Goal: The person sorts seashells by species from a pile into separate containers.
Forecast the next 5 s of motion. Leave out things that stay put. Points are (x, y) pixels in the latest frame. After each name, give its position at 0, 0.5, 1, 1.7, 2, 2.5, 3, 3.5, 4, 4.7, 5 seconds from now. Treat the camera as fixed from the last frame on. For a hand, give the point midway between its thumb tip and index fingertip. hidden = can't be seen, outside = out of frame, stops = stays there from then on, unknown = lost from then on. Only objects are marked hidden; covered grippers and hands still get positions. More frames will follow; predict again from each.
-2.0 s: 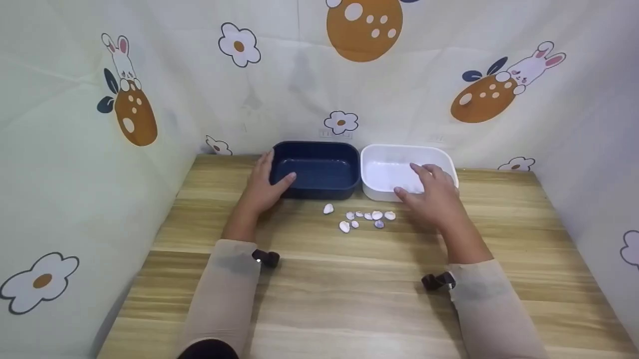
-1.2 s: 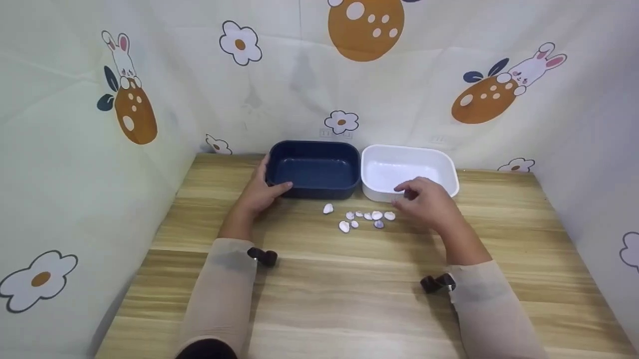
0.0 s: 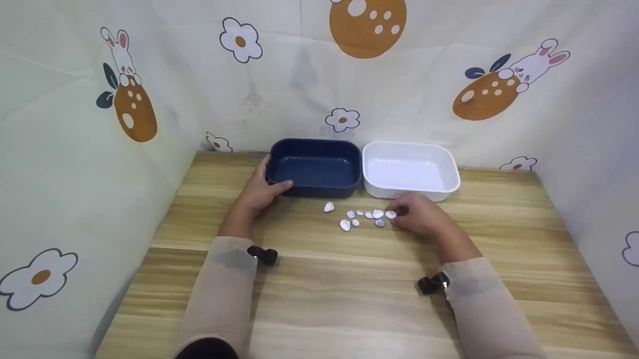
white oval seashell: (390, 213) (390, 210) (374, 199) (342, 168) (338, 164) hidden hidden hidden hidden hidden hidden
right hand: (387, 221) (386, 218) (369, 203) (337, 173) (333, 169) (342, 178) (364, 198) (375, 206) (375, 224) stops

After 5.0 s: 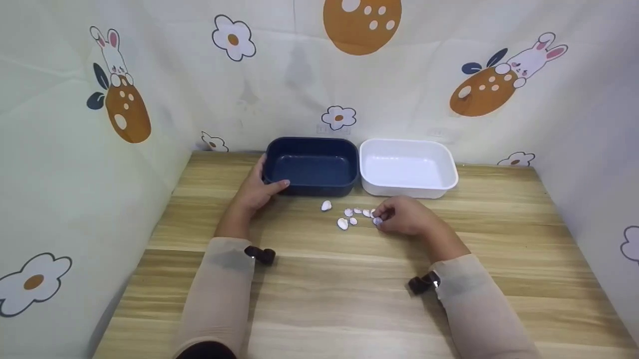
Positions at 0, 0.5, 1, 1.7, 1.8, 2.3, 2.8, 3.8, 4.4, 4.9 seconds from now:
small purple-grey seashell: (377, 220) (379, 219) (395, 195) (419, 174) (419, 173) hidden hidden hidden hidden hidden
white rounded seashell: (372, 212) (372, 212) (372, 212) (372, 212) (372, 212) (372, 212) (372, 212) (375, 214) (371, 207) (357, 180)
right hand: (373, 227) (375, 225) (392, 199) (414, 178) (414, 178) (403, 182) (379, 196) (370, 220) (366, 213) (351, 184)

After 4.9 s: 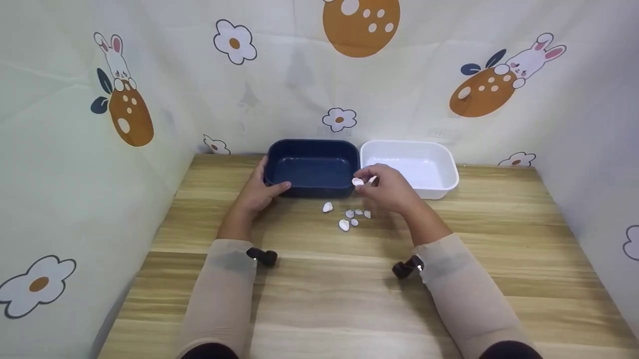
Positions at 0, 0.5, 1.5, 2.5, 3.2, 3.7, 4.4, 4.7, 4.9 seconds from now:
white rounded seashell: (357, 182) (341, 162) (339, 186) stops
small pale pink seashell: (367, 213) (367, 213) (367, 213) (367, 213) (367, 214) (368, 214) (378, 196) (399, 180) (408, 176)
right hand: (352, 186) (335, 168) (344, 183) (364, 208) (363, 220) (364, 220) (375, 202) (394, 186) (402, 181)

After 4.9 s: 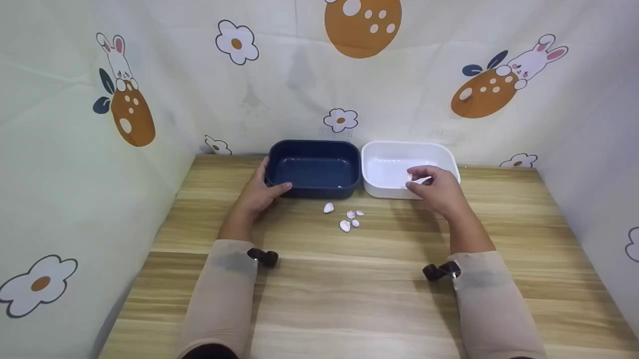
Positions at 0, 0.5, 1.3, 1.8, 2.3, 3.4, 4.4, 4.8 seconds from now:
small pale pink seashell: (409, 177) (410, 175) (380, 183) stops
tiny pinkish seashell: (359, 212) (359, 212) (359, 212) (359, 212) (359, 212) (360, 214) (363, 209) (387, 185)
right hand: (403, 182) (404, 180) (384, 188) (361, 206) (357, 213) (355, 219) (359, 214) (382, 189)

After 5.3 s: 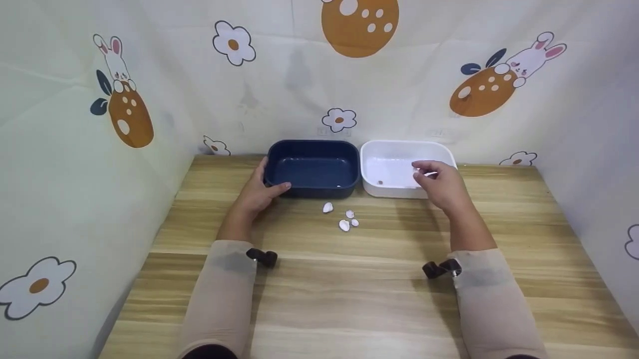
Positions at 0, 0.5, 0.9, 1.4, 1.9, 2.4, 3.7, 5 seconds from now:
small round white seashell: (354, 222) (354, 222) (354, 222) (354, 222) (354, 222) (354, 222) (361, 201) (413, 167)
right hand: (409, 173) (396, 174) (361, 182) (351, 194) (350, 215) (348, 226) (357, 207) (406, 170)

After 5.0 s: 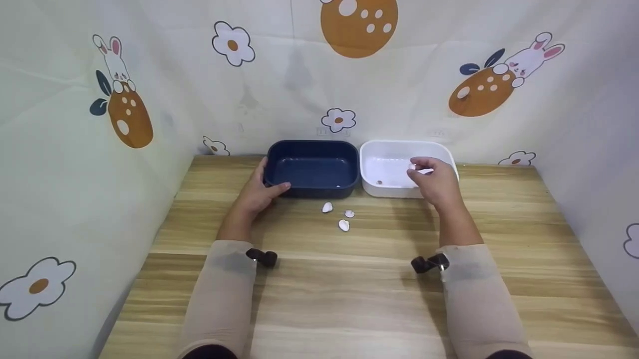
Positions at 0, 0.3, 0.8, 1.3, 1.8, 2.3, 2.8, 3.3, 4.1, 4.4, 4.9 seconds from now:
large white seashell: (343, 225) (343, 225) (343, 225) (343, 225) (343, 225) (344, 225) (344, 227) (344, 225) (337, 186) (330, 171) (313, 183)
right hand: (405, 170) (403, 170) (378, 178) (344, 205) (341, 224) (342, 231) (341, 232) (341, 231) (333, 191) (326, 177) (329, 179)

